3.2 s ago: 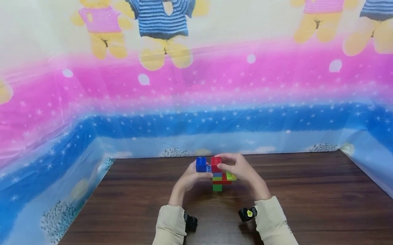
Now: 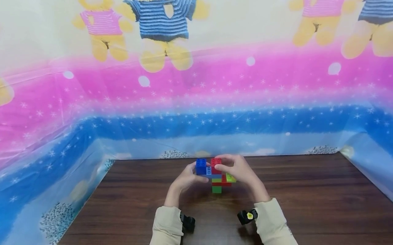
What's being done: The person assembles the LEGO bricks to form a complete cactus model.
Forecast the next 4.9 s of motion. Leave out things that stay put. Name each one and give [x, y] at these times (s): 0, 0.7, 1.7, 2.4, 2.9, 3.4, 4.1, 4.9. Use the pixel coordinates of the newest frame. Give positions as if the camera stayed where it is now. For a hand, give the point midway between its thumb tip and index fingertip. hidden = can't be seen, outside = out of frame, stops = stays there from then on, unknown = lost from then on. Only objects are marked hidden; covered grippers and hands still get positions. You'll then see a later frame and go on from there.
red square LEGO brick: hidden [215, 162] [215, 162] [215, 162] [215, 162] [215, 163] [214, 161] [196, 162]
left hand: [206, 168] [202, 166] [201, 163] [206, 161] [211, 158] [208, 161] [200, 162] [194, 160]

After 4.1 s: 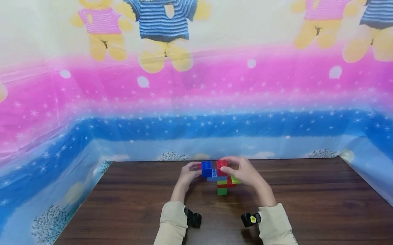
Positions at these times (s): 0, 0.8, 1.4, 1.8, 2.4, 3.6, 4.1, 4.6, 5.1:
red square LEGO brick: [213, 164] [195, 164] [192, 162] [192, 160] [197, 153] [212, 153] [214, 154] [217, 156] [218, 157]
left hand: [199, 165] [193, 162] [189, 160] [189, 158] [194, 151] [208, 150] [210, 152] [212, 153] [213, 154]

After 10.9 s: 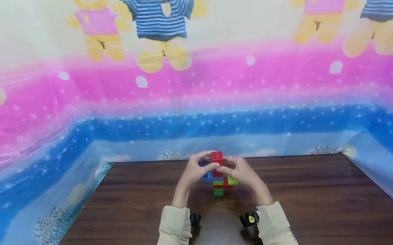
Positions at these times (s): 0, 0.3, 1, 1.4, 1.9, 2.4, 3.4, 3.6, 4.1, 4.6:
multicolored LEGO cactus model: [218, 182] [218, 182] [219, 182] [219, 182] [220, 180] [220, 178] [226, 177] stops
red square LEGO brick: [218, 173] [217, 172] [218, 172] [218, 172] [220, 170] [222, 166] [227, 163] [227, 163] [227, 163] [225, 159]
red square LEGO brick: [217, 158] [217, 158] [218, 157] [217, 157] [220, 156] [223, 152] [229, 149] [229, 149] [229, 148] [226, 145]
right hand: [213, 160] [213, 160] [213, 160] [213, 160] [216, 158] [218, 156] [226, 151] stops

